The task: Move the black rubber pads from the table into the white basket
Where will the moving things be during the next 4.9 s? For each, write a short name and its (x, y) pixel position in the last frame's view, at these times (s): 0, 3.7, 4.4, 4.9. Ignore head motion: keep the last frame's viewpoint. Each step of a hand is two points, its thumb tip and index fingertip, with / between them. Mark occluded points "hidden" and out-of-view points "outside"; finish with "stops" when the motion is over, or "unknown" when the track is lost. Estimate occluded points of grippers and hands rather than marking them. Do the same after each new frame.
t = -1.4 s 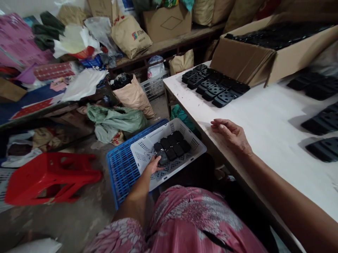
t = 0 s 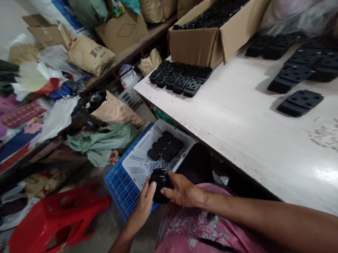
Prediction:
stack of black rubber pads: (160, 186) (149, 171) (143, 169) (139, 170)
right hand: (162, 191)/(168, 186) (160, 168)/(160, 168) (165, 147)/(167, 147) (154, 154)/(156, 155)

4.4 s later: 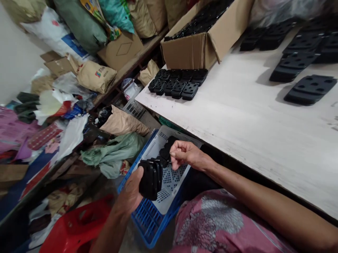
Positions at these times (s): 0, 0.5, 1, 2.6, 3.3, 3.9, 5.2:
stack of black rubber pads: (151, 179) (147, 181) (150, 184) (151, 187) (149, 184) (145, 192) hidden
left hand: (144, 166)/(153, 162) (140, 166)/(146, 157) (143, 175)/(147, 162) (144, 178)/(151, 168) (140, 176)/(148, 169) (136, 184)/(145, 176) unknown
right hand: (170, 154)/(173, 154) (159, 163)/(162, 164) (164, 169)/(162, 169) (153, 174)/(156, 171) (156, 159)/(158, 159) (172, 164)/(171, 163) (152, 179)/(153, 183)

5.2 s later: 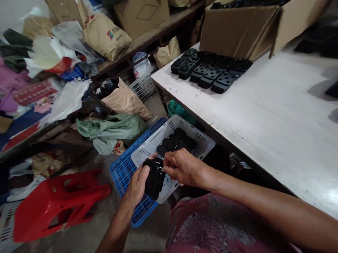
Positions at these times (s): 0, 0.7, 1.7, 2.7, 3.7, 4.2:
stack of black rubber pads: hidden (155, 180) (160, 174) (266, 114) (309, 127) (304, 133)
black rubber pad with holes: hidden hidden hidden hidden (245, 102) (241, 111)
right hand: (166, 169)/(168, 173) (162, 173)/(165, 172) (171, 152)/(175, 155) (285, 112)/(288, 117) (323, 120)/(330, 130) (337, 124)/(323, 138)

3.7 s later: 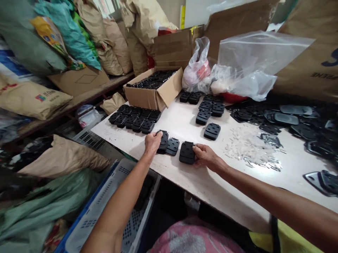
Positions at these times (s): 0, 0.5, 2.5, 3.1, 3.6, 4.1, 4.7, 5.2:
stack of black rubber pads: (187, 153) (181, 160) (163, 210) (150, 234) (158, 224) (160, 230) (162, 231) (170, 225)
left hand: (162, 132)/(161, 139) (176, 149)/(176, 150) (159, 206)/(156, 186) (147, 232)/(151, 225) unknown
right hand: (189, 147)/(194, 152) (183, 154)/(188, 161) unknown

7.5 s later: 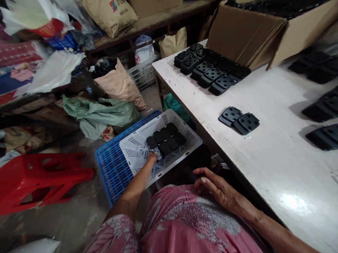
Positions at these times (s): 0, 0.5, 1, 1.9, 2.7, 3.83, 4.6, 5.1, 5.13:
black rubber pad with holes: (230, 116) (230, 116) (230, 116) (230, 111) (232, 131) (226, 151) (197, 162) (169, 163) (165, 160)
small metal pin: (248, 138) (248, 138) hidden hidden (286, 134) (257, 150) (213, 159) hidden hidden
right hand: (200, 176)/(194, 175) (205, 181)/(197, 181) (234, 163)/(224, 166) (266, 136)/(266, 139) (281, 136)/(272, 133) (255, 151)/(255, 152) (216, 161)/(208, 160) (188, 162)/(182, 162) (188, 161)/(183, 162)

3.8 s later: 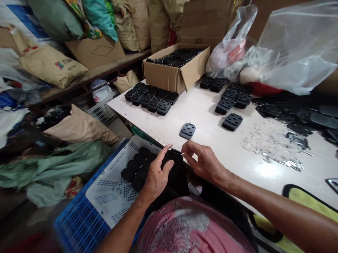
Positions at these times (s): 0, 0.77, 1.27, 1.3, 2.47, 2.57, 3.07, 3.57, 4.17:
black rubber pad with holes: (172, 162) (159, 180) (144, 192) (141, 190) (131, 180) hidden hidden hidden hidden
black rubber pad with holes: (187, 131) (187, 131) (187, 131) (187, 131) (187, 131) (187, 131) (188, 126) (182, 135) (184, 143)
small metal pin: (182, 154) (164, 172) hidden hidden hidden hidden hidden hidden hidden
left hand: (171, 160)/(171, 145) (160, 182)/(157, 164) (148, 193)/(141, 182) (145, 191)/(138, 182) (133, 171)/(125, 169) (145, 155)/(144, 150) (192, 131)/(186, 124) (186, 139)/(181, 128) (189, 147)/(184, 136)
right hand: (185, 154)/(184, 155) (165, 173)/(166, 174) (151, 184)/(151, 185) (151, 183)/(152, 185) (177, 172)/(178, 178) (187, 154)/(188, 159) (194, 121)/(190, 121) (196, 131)/(199, 134) (196, 139)/(202, 140)

